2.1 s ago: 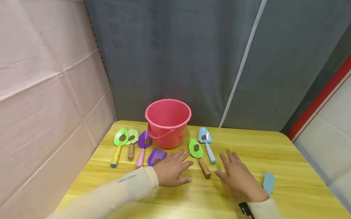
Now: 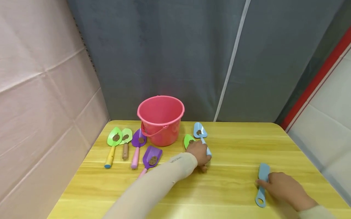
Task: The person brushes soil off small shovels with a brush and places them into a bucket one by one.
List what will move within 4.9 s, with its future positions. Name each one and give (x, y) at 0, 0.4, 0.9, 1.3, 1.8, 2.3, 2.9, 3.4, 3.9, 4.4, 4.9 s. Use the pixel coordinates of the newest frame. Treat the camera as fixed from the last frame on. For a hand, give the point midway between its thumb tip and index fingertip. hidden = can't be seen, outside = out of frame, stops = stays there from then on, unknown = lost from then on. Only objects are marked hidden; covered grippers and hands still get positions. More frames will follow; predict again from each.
green leaf-shaped shovel with wooden handle: (189, 143) (192, 144) (190, 150) (187, 151) (182, 151) (179, 155) (175, 162) (175, 164) (173, 165) (172, 163) (174, 160)
light blue brush: (263, 183) (263, 184) (260, 182) (259, 183) (255, 178) (246, 173) (223, 166) (197, 160) (186, 159) (187, 159) (185, 164)
left hand: (207, 156) (200, 160) (192, 164) (186, 161) (179, 158) (176, 160) (173, 166) stops
right hand: (265, 186) (264, 188) (265, 189) (267, 189) (264, 183) (255, 174) (233, 168) (208, 163) (198, 162) (198, 161) (195, 165)

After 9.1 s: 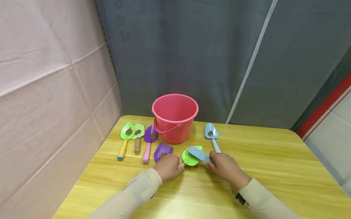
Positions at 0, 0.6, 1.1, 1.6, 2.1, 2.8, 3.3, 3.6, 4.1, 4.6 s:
light blue brush: (205, 158) (206, 157) (207, 157) (208, 157) (215, 155) (206, 156) (200, 163) (206, 158) (216, 150) (199, 163)
right hand: (209, 164) (210, 165) (211, 164) (212, 164) (220, 163) (210, 164) (203, 170) (210, 164) (218, 157) (202, 169)

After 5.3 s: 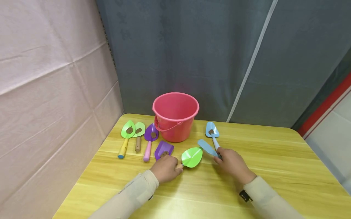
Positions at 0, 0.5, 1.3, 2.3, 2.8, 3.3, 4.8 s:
light blue brush: (213, 153) (212, 152) (206, 158) (201, 162) (204, 159) (212, 152) (218, 151)
left hand: (179, 172) (178, 173) (179, 173) (182, 172) (181, 172) (179, 172) (177, 165)
right hand: (217, 159) (215, 159) (209, 164) (204, 169) (208, 166) (216, 160) (221, 157)

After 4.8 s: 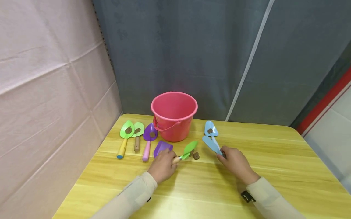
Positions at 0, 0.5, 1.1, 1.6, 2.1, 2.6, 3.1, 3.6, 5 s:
light blue brush: (217, 150) (214, 150) (199, 157) (202, 156) (204, 155) (206, 154) (212, 150) (199, 160) (212, 150)
right hand: (220, 156) (217, 157) (202, 165) (205, 163) (207, 162) (209, 161) (214, 157) (202, 168) (215, 157)

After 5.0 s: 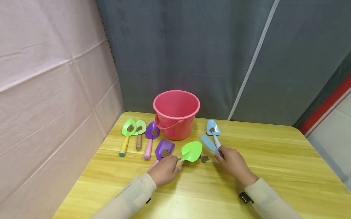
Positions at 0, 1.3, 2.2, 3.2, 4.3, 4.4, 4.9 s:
green leaf-shaped shovel with wooden handle: (186, 156) (187, 155) (188, 151) (189, 146) (189, 148) (189, 148) (186, 146)
light blue brush: (214, 150) (213, 148) (201, 154) (201, 151) (212, 142) (214, 141) (217, 140)
left hand: (180, 169) (180, 169) (182, 163) (184, 156) (183, 159) (182, 160) (180, 157)
right hand: (217, 157) (216, 155) (205, 161) (203, 158) (214, 149) (216, 149) (219, 147)

